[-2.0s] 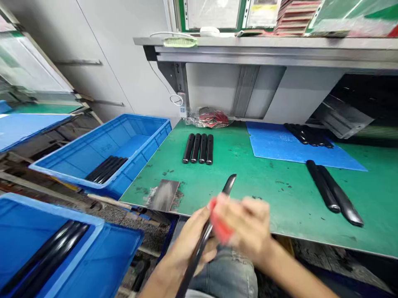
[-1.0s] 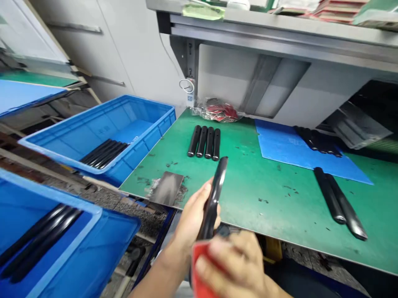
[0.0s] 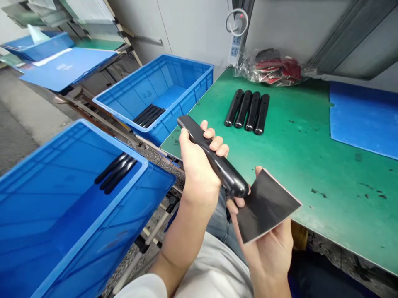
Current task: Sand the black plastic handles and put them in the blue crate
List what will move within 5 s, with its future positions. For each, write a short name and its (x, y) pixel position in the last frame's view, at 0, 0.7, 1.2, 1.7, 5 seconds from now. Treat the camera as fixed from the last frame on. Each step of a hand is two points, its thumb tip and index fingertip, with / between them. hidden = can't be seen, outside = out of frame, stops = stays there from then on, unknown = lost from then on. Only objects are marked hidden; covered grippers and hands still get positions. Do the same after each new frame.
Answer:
red and gray sanding pad: (265, 205) (275, 174) (264, 181) (263, 150) outside
black plastic handle: (213, 157) (210, 162) (211, 162) (207, 167) hidden
left hand: (191, 127)/(204, 125) (191, 135)/(198, 137) (199, 141)/(194, 141) (197, 141)/(204, 137) outside
right hand: (283, 194)/(259, 171) (268, 175)/(272, 180) (259, 170)/(256, 174) (247, 142)/(257, 150) outside/(395, 290)

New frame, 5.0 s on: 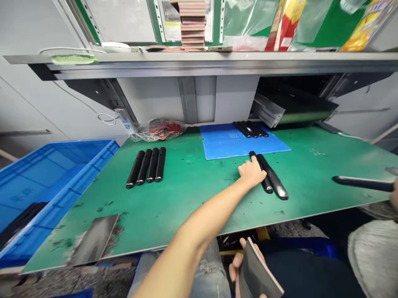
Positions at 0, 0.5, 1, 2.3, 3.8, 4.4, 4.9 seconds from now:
red and gray sanding pad: (256, 273) (267, 266) outside outside (132, 246) (103, 248) hidden
black plastic handle: (261, 172) (241, 164) (127, 268) (99, 289) (51, 256) (66, 248) (67, 257)
left hand: (266, 171)/(254, 159) (251, 163)/(247, 158) (134, 225)/(151, 218) (113, 236)/(124, 223) outside/(39, 222) (58, 225)/(38, 244) (58, 227)/(36, 254)
right hand: (260, 289)/(246, 243) (290, 269)/(260, 238) outside outside (140, 250)/(136, 221) (84, 272)/(125, 214) unknown

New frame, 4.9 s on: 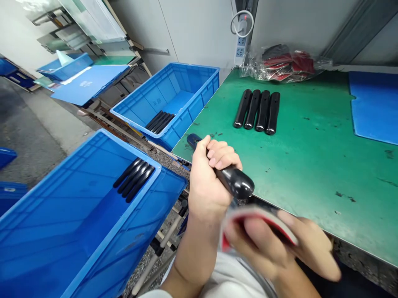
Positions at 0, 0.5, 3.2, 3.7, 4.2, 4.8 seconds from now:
red and gray sanding pad: hidden hidden hidden hidden (291, 174) (289, 202)
black plastic handle: (221, 167) (218, 169) (240, 159) (114, 172) (224, 108) (235, 102)
left hand: (211, 136)/(205, 152) (219, 139)/(206, 154) (235, 133)/(241, 145) (127, 158)/(133, 139) (237, 98)/(231, 98) outside

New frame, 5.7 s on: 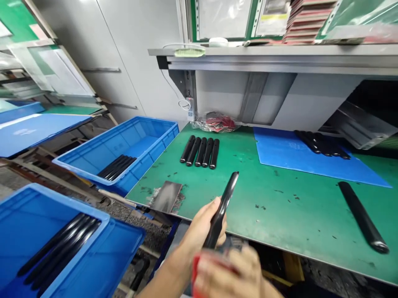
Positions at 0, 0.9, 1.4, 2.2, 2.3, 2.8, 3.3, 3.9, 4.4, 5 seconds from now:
red and gray sanding pad: (210, 273) (216, 203) (198, 186) (215, 218) (215, 226) (218, 194) (217, 219) (222, 206) (204, 229) (176, 264)
wide black plastic handle: (219, 217) (184, 224) (174, 242) (176, 198) (178, 200) (167, 195) (164, 196) (174, 194) (186, 191) (184, 187)
left hand: (221, 196)/(226, 203) (187, 194)/(186, 186) (191, 211)/(201, 217) (165, 177)/(164, 185) (167, 177)/(165, 186) (150, 176)/(157, 185) (141, 178)/(152, 187) (163, 168)/(174, 170) (182, 171)/(186, 180) (181, 168)/(186, 173)
right hand: (218, 271)/(218, 253) (221, 205)/(213, 194) (197, 203)/(190, 195) (215, 228)/(213, 207) (208, 230)/(210, 211) (209, 209)/(213, 194) (208, 212)/(221, 191) (228, 194)/(223, 189) unknown

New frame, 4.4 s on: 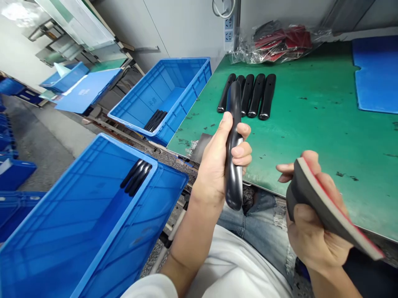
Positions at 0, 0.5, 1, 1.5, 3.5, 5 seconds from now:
red and gray sanding pad: (267, 196) (231, 227) (294, 220) outside (317, 180) (301, 193)
wide black plastic handle: (234, 145) (229, 140) (214, 95) (217, 93) stops
black plastic handle: outside outside outside outside (234, 189) (236, 156)
left hand: (229, 114)/(239, 126) (226, 111)/(236, 118) (227, 69)/(222, 71) outside (235, 146)/(256, 143) (248, 169)/(274, 168)

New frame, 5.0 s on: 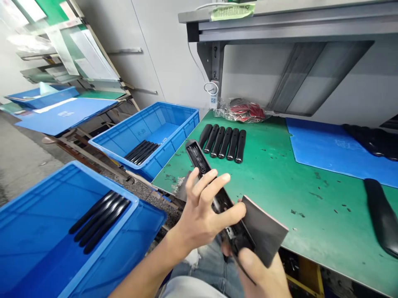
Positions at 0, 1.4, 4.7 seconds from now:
red and gray sanding pad: (264, 230) (254, 167) hidden
black plastic handle: (219, 199) (211, 253) (210, 198)
left hand: (227, 210)/(244, 211) (225, 211)/(241, 212) (215, 172)/(222, 171)
right hand: (252, 248)/(243, 219) (259, 192)/(250, 178) unknown

